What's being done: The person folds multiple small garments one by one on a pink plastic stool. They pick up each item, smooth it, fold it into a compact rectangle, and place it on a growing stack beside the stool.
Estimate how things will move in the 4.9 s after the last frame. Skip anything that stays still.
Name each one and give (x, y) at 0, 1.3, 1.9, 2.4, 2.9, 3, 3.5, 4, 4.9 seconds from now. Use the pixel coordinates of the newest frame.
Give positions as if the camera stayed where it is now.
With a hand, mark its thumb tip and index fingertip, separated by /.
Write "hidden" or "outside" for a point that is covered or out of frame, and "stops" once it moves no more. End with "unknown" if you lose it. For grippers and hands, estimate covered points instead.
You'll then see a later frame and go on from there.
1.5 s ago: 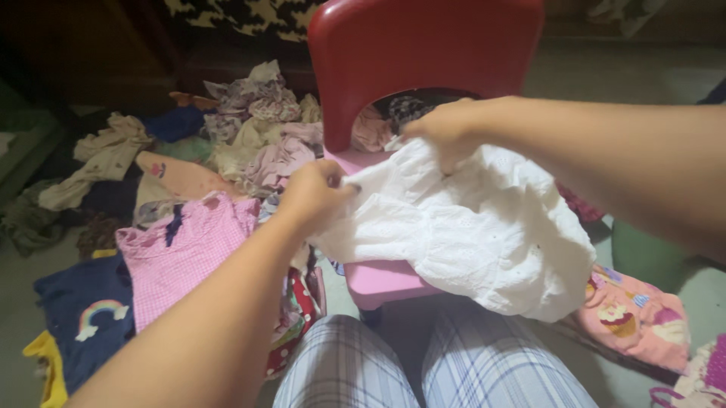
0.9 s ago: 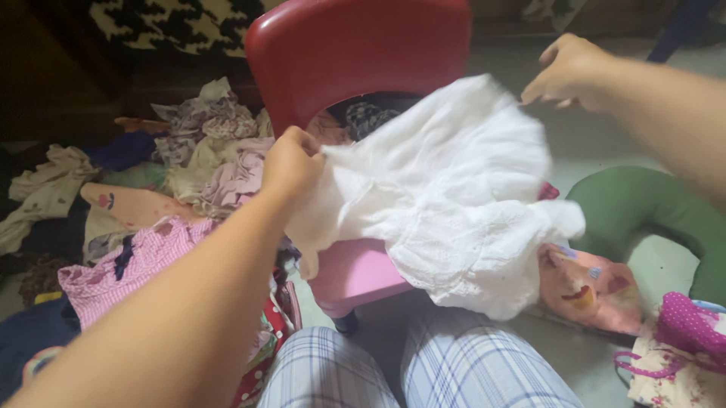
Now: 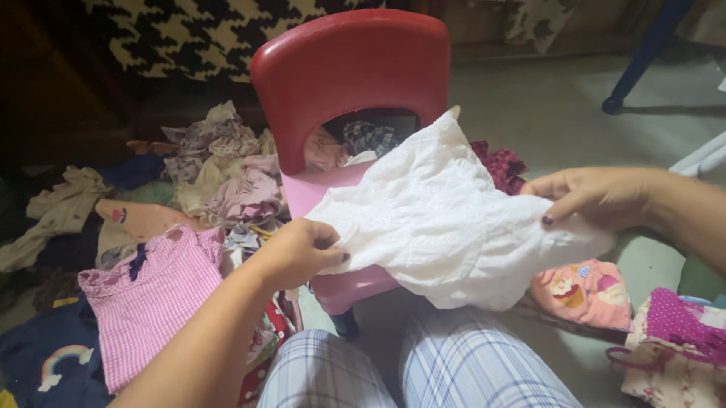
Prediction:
white eyelet dress: (442, 227) (434, 234) (439, 197) (447, 231) (445, 229) (447, 229) (479, 233) (487, 209) (399, 244)
left hand: (346, 253)/(339, 255) (337, 207)/(340, 181) (337, 156)/(338, 146) (327, 183)/(339, 174) (353, 202)/(346, 183) (343, 194)/(329, 172) (360, 206)/(339, 192) (395, 168)/(413, 168) (335, 210)/(319, 176)
right hand: (548, 227)/(514, 217) (450, 167)/(426, 138) (487, 133)/(479, 110) (502, 201)/(494, 197) (494, 205)/(496, 194) (519, 207)/(483, 223) (529, 217)/(517, 221) (473, 148)/(463, 148) (430, 180)/(443, 197)

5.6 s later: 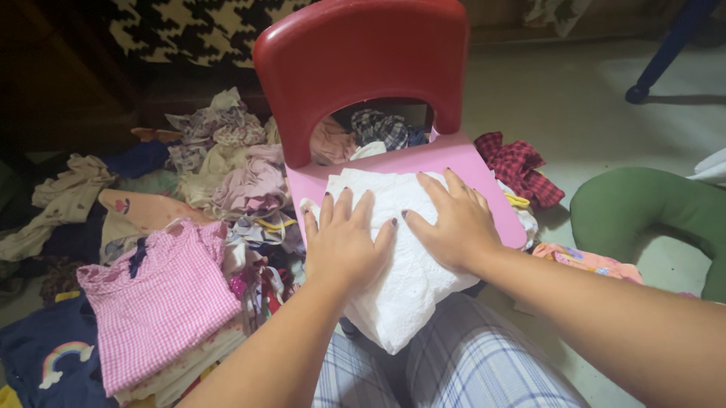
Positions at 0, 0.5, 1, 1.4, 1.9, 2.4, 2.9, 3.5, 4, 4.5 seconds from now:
white eyelet dress: (399, 249) (409, 244) (407, 239) (406, 231) (393, 174) (412, 160) (418, 190) (416, 218) (472, 201) (297, 215)
left hand: (391, 226)/(366, 192) (385, 225)/(372, 200) (396, 221)/(387, 219) (397, 232)/(396, 264) (360, 175)/(396, 169) (372, 164)/(388, 149) (387, 194)/(400, 185) (366, 209)/(382, 207) (376, 213)/(386, 225) (250, 229)/(280, 216)
right hand: (410, 216)/(422, 175) (431, 190)/(449, 169) (421, 189)/(415, 201) (421, 204)/(403, 205) (423, 159)/(392, 148) (513, 127)/(434, 157) (467, 200)/(435, 193) (454, 224)/(432, 216) (504, 190)/(473, 181) (336, 206)/(311, 205)

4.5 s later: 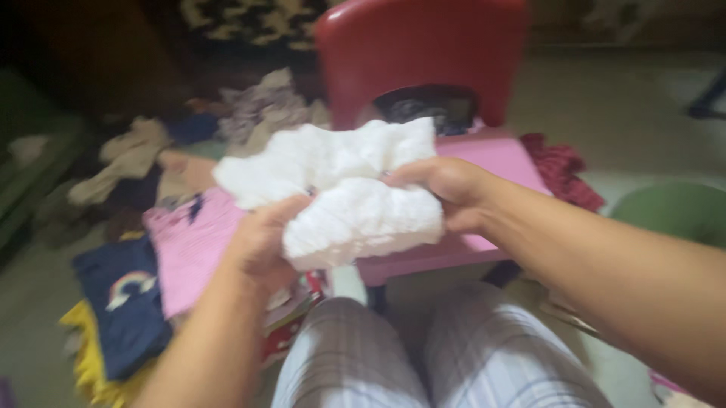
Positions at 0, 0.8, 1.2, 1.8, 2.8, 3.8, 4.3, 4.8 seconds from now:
white eyelet dress: (346, 187) (236, 233) (202, 247) stops
navy blue buttoned garment: hidden (428, 133) (428, 133) (428, 133) (428, 133) (451, 142) (454, 142) (408, 118)
left hand: (307, 192)/(332, 185) (219, 213)/(183, 189) (270, 250)/(241, 219) (273, 241)/(244, 213) (275, 243)/(246, 212) (424, 141)/(419, 162) (424, 138)/(417, 162) (389, 130)/(385, 113)
right hand: (387, 179)/(361, 179) (264, 213)/(265, 218) (296, 200)/(297, 201) (319, 194)/(320, 191) (320, 189)/(322, 190) (434, 140)/(437, 143) (434, 137)/(438, 140) (434, 128)/(420, 127)

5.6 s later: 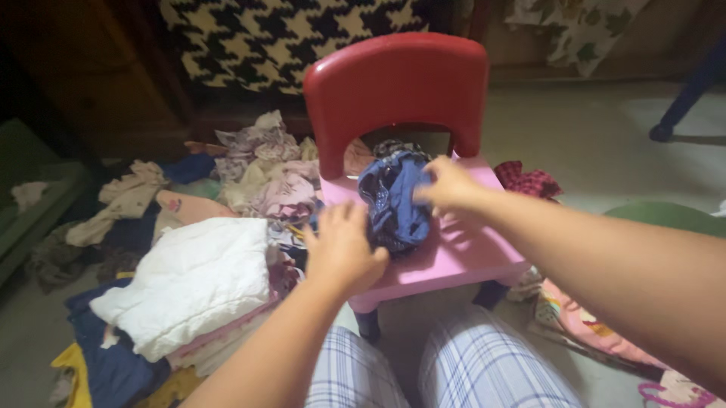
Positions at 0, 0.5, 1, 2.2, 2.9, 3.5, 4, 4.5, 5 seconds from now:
navy blue buttoned garment: (396, 202) (412, 262) (426, 265) (451, 138) (430, 225) (436, 218) (447, 208) (434, 210) (425, 217)
left hand: (373, 248)/(361, 201) (331, 268)/(330, 259) (373, 232)/(357, 236) (327, 97)/(329, 104) (323, 283)/(321, 234) (336, 263)/(345, 242) (320, 229)/(337, 219) (327, 207)/(326, 194) (341, 232)/(333, 212)
right hand: (422, 193)/(428, 187) (452, 204)/(460, 202) (482, 200)/(483, 191) outside (527, 275)/(525, 257) (545, 244)/(527, 228) (575, 168)/(563, 169) (520, 180)/(525, 169) (460, 215)/(461, 185)

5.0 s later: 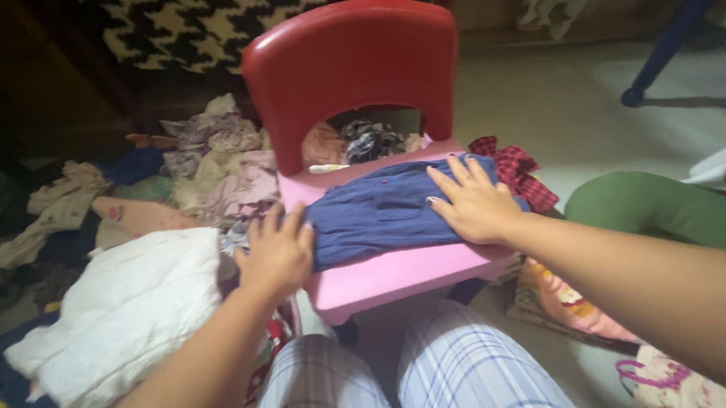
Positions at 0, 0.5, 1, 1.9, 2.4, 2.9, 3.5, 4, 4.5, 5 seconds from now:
navy blue buttoned garment: (397, 210) (391, 207) (423, 197) (326, 203) (350, 218) (278, 230) (348, 243) (179, 286) outside (60, 392)
left hand: (305, 234)/(295, 210) (292, 229)/(304, 241) (310, 208)/(297, 199) (279, 189)/(283, 197) (296, 192)/(289, 199) (335, 195)/(335, 187) (333, 251)/(300, 246) (141, 262)/(191, 243) outside (47, 398)/(12, 376)
right hand: (435, 203)/(435, 169) (482, 186)/(471, 211) (520, 164)/(509, 156) (394, 155)/(398, 153) (378, 175)/(399, 173) (340, 195)/(332, 163) (363, 226)/(380, 211) (181, 237)/(173, 234) (54, 324)/(50, 278) (212, 330)/(146, 301)

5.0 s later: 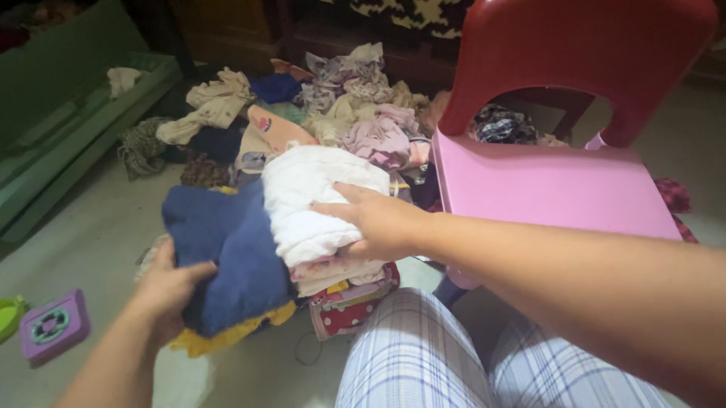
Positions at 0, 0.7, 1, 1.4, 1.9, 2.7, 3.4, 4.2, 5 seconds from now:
navy blue buttoned garment: (227, 255) (224, 267) (188, 230) (188, 230) (188, 230) (188, 230) hidden hidden hidden
light pink garment: (380, 136) (380, 136) (380, 136) (389, 132) (383, 103) (400, 157) (381, 161) (568, 110) (606, 273)
left hand: (215, 256)/(186, 228) (236, 237)/(224, 215) (369, 145)/(366, 128) (409, 184)/(411, 172) (405, 146)/(404, 129) (432, 198)/(420, 182) (406, 181)/(403, 143) (569, 115)/(559, 77) (607, 209)/(576, 231)
right hand: (352, 253)/(308, 206) (344, 263)/(310, 197) (432, 164)/(445, 146) (472, 163)/(495, 135) (465, 173)/(486, 150) (455, 202)/(472, 168) (484, 184)/(499, 156) (670, 108)/(620, 100) (723, 232)/(686, 212)

